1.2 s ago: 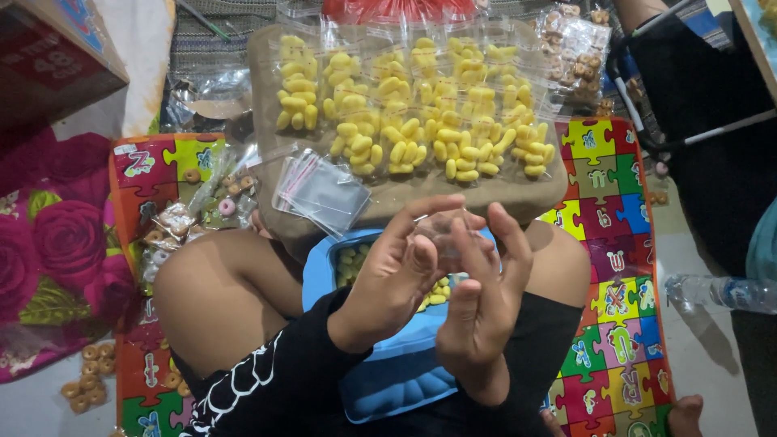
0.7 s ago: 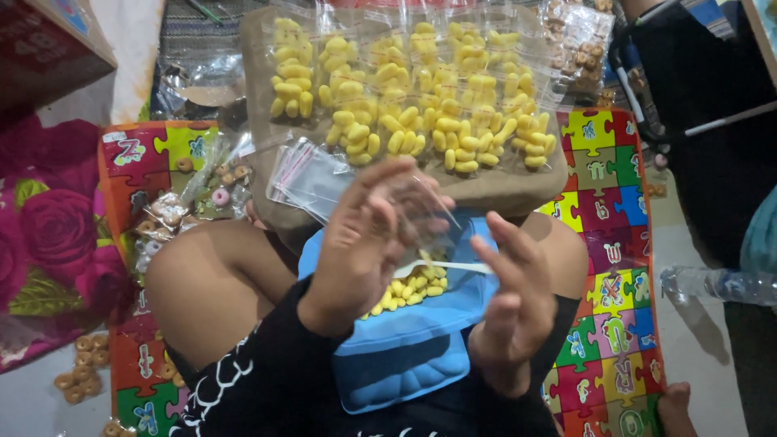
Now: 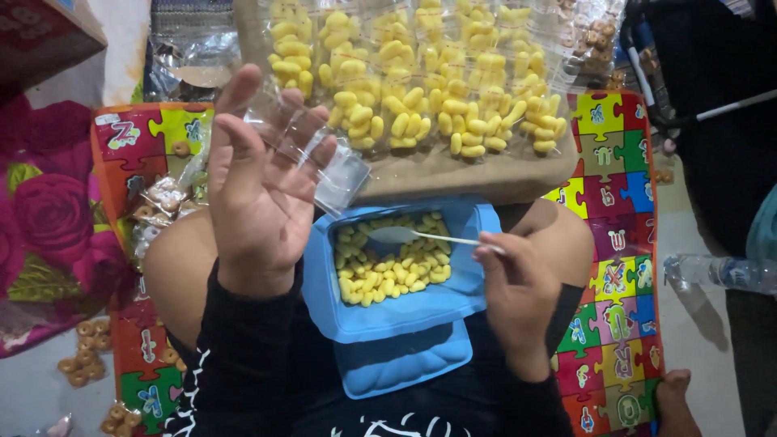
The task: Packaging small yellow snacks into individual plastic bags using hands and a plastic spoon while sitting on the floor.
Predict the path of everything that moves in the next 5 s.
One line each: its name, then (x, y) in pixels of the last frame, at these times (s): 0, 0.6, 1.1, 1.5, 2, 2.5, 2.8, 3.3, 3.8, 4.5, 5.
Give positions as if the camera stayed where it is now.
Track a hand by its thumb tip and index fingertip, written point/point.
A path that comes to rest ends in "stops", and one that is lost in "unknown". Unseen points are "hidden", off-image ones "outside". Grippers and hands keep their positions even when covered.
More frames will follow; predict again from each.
small clear plastic bag: (289, 131) (299, 137) (323, 143) (327, 145) (330, 146) (327, 146) (335, 152) (354, 172) (355, 175) (359, 177) (363, 179)
white plastic spoon: (435, 238) (424, 237) (462, 240) (472, 228) (420, 251) (428, 247) (470, 241) (551, 213) (540, 221) (545, 227) (554, 228)
pair of yellow snacks: hidden hidden hidden hidden hidden (361, 269) (385, 253) (398, 199) (392, 208) (393, 205) (381, 198)
left hand: (230, 126)/(245, 75) (237, 127)/(261, 77) (268, 130)/(305, 90) (272, 131)/(308, 90) (273, 132)/(309, 92) (270, 130)/(307, 90) (278, 132)/(316, 100) (304, 152)/(333, 128) (305, 159)/(330, 134) (315, 161)/(332, 143) (322, 161)/(342, 141)
right hand: (479, 251)/(489, 235) (480, 230)/(482, 222) (516, 232)/(519, 222) (532, 240)/(534, 240) (466, 240)/(467, 232) (491, 228)/(489, 224) (552, 216)/(553, 210) (692, 203)/(689, 199) (679, 211)/(681, 206) (688, 220)/(685, 217) (706, 224)/(701, 220)

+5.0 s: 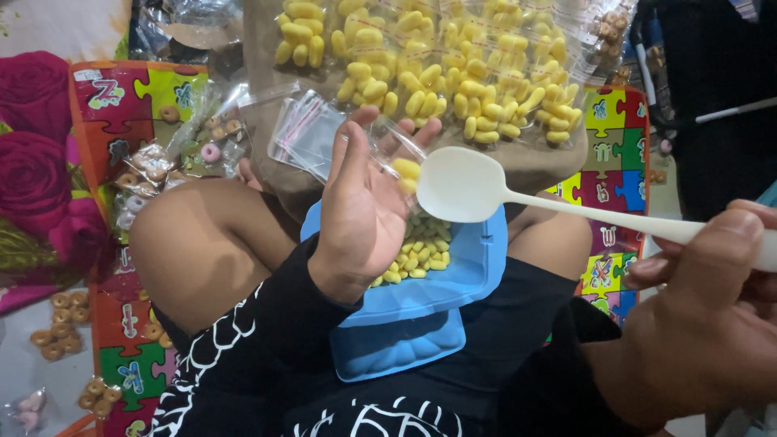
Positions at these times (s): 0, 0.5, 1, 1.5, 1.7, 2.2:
small clear plastic bag: (391, 153) (395, 159) (420, 171) (496, 183) (504, 196) (488, 174)
white plastic spoon: (595, 215) (507, 230) (487, 234) (460, 239) stops
pair of yellow snacks: (408, 175) (390, 156) (415, 162) (493, 185) (499, 210) (473, 181)
left hand: (349, 130)/(370, 110) (345, 119)/(365, 98) (368, 129)/(391, 102) (431, 166)/(439, 115) (472, 205)/(473, 158) (448, 179)/(429, 153)
right hand: (748, 219)/(740, 215) (586, 216)/(591, 207) (464, 216)/(448, 204) (544, 185)/(542, 154) (546, 183)/(546, 135) (485, 203)/(493, 188)

